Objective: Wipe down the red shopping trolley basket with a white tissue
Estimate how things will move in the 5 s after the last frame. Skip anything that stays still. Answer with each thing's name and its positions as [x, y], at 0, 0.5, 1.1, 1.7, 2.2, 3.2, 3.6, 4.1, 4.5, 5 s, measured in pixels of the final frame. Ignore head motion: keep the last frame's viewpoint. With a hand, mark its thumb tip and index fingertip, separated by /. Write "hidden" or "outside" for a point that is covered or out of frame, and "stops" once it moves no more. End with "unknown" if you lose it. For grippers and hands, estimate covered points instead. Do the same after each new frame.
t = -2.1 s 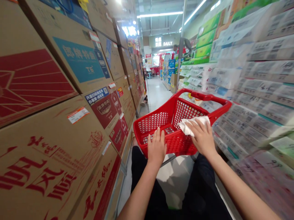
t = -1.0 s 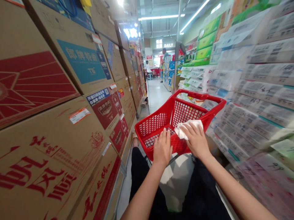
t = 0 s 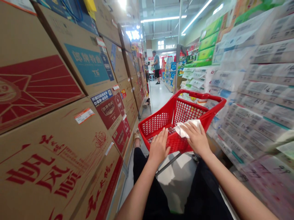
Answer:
white tissue: [187, 128] [185, 128] [189, 128] [187, 130] [188, 130] [189, 128] [191, 127] [186, 130] [182, 135] [182, 136]
left hand: [169, 146]/[168, 130] [170, 144]/[168, 128] [175, 146]/[174, 129] [177, 144]/[176, 127] [179, 144]/[178, 127] [176, 145]/[175, 129] stops
right hand: [188, 137]/[180, 126] [189, 136]/[180, 125] [190, 137]/[182, 126] [187, 139]/[179, 128] [189, 138]/[181, 127] [190, 139]/[182, 125] [195, 138]/[186, 125] [190, 141]/[180, 128] [186, 144]/[177, 132] [187, 147]/[177, 134]

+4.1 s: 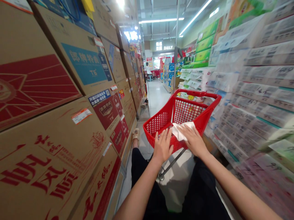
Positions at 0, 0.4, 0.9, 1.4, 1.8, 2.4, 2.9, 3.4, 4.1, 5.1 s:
white tissue: [183, 130] [179, 135] [179, 136] [182, 133] [178, 138] [175, 141] [175, 141] [173, 142] [185, 128] [184, 133]
left hand: [172, 146]/[171, 130] [172, 146]/[171, 130] [172, 146]/[171, 130] [172, 145]/[172, 130] [172, 146]/[171, 130] [167, 145]/[165, 129] [166, 143]/[164, 129] [166, 143]/[163, 128] [170, 143]/[170, 134] [175, 145]/[175, 131]
right hand: [187, 141]/[178, 128] [183, 144]/[174, 132] [184, 147]/[175, 134] [186, 143]/[177, 130] [180, 150]/[171, 137] [177, 152]/[168, 138] [178, 153]/[168, 140] [179, 153]/[167, 140] [189, 138]/[181, 126] [180, 141]/[175, 133]

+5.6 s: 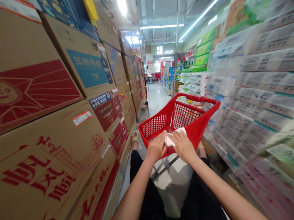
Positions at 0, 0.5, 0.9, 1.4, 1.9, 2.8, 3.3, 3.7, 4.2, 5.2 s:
white tissue: [175, 136] [176, 135] [188, 129] [187, 131] [191, 129] [206, 120] [200, 125] [195, 130] [205, 122] [210, 119]
left hand: [165, 146]/[167, 132] [167, 145]/[164, 132] [168, 147]/[168, 134] [168, 147]/[167, 134] [174, 147]/[175, 131] [176, 149]/[177, 134] [178, 147]/[178, 133] [188, 141]/[190, 124] [188, 143]/[190, 128] [188, 143]/[190, 128]
right hand: [175, 144]/[168, 135] [175, 145]/[167, 134] [187, 139]/[179, 128] [185, 141]/[177, 130] [191, 139]/[183, 127] [204, 130]/[197, 119] [201, 134]/[193, 122] [200, 138]/[189, 127] [212, 133]/[202, 120] [209, 133]/[208, 117]

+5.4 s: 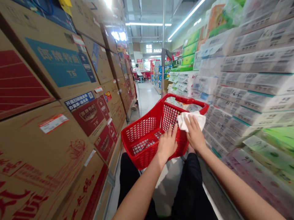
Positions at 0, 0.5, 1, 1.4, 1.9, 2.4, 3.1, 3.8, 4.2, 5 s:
red shopping trolley: [163, 130] [163, 131] [162, 129] [162, 126] [162, 127] [163, 128] [164, 128] [165, 127] stops
white tissue: [191, 121] [184, 127] [177, 129] [180, 126] [178, 127] [178, 127] [169, 137] [174, 131] [165, 140] [176, 133]
left hand: [176, 142]/[176, 125] [175, 141]/[175, 125] [167, 147]/[166, 130] [159, 148]/[157, 134] [156, 148]/[155, 135] [158, 146]/[154, 130] [159, 146]/[159, 131] [168, 150]/[164, 132] [158, 148]/[157, 132] [162, 152]/[161, 135]
right hand: [190, 132]/[186, 118] [183, 136]/[177, 124] [177, 137]/[170, 127] [178, 135]/[171, 125] [177, 136]/[170, 125] [178, 136]/[170, 126] [174, 146]/[165, 134] [177, 140]/[169, 129] [168, 150]/[159, 138] [178, 143]/[170, 131]

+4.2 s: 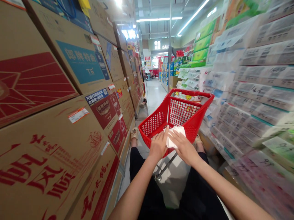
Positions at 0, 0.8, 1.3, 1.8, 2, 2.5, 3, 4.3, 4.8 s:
red shopping trolley: [175, 122] [177, 121] [177, 124] [175, 125] [174, 124] [168, 121] stops
white tissue: [175, 136] [187, 129] [189, 134] [187, 142] [190, 139] [180, 140] [187, 137] [180, 141] [181, 141]
left hand: [168, 143]/[167, 127] [172, 147]/[170, 131] [179, 153]/[175, 134] [179, 152]/[177, 135] [182, 151]/[179, 133] [172, 145]/[170, 127] [181, 149]/[180, 127] [172, 142]/[174, 126] [173, 142]/[176, 126]
right hand: [178, 145]/[169, 133] [188, 139]/[180, 127] [192, 144]/[184, 131] [191, 154]/[183, 139] [191, 151]/[185, 137] [180, 151]/[174, 136] [184, 148]/[180, 134] [180, 151]/[174, 137] [182, 152]/[175, 138]

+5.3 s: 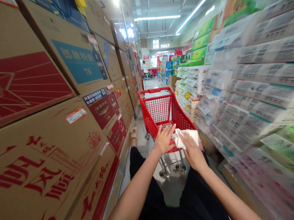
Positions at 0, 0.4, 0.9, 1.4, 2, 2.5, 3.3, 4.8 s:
white tissue: [186, 137] [192, 132] [195, 134] [190, 136] [197, 129] [201, 129] [190, 129] [189, 128]
left hand: [175, 144]/[175, 125] [179, 145]/[177, 124] [186, 146]/[188, 128] [180, 135]/[177, 121] [180, 135]/[178, 121] [168, 131]/[170, 120] [169, 133]/[172, 121] [182, 131]/[180, 118]
right hand: [187, 148]/[181, 134] [195, 141]/[190, 128] [195, 143]/[189, 131] [190, 145]/[188, 132] [190, 136]/[191, 124] [195, 136]/[197, 124] [183, 135]/[184, 123] [178, 134]/[178, 122]

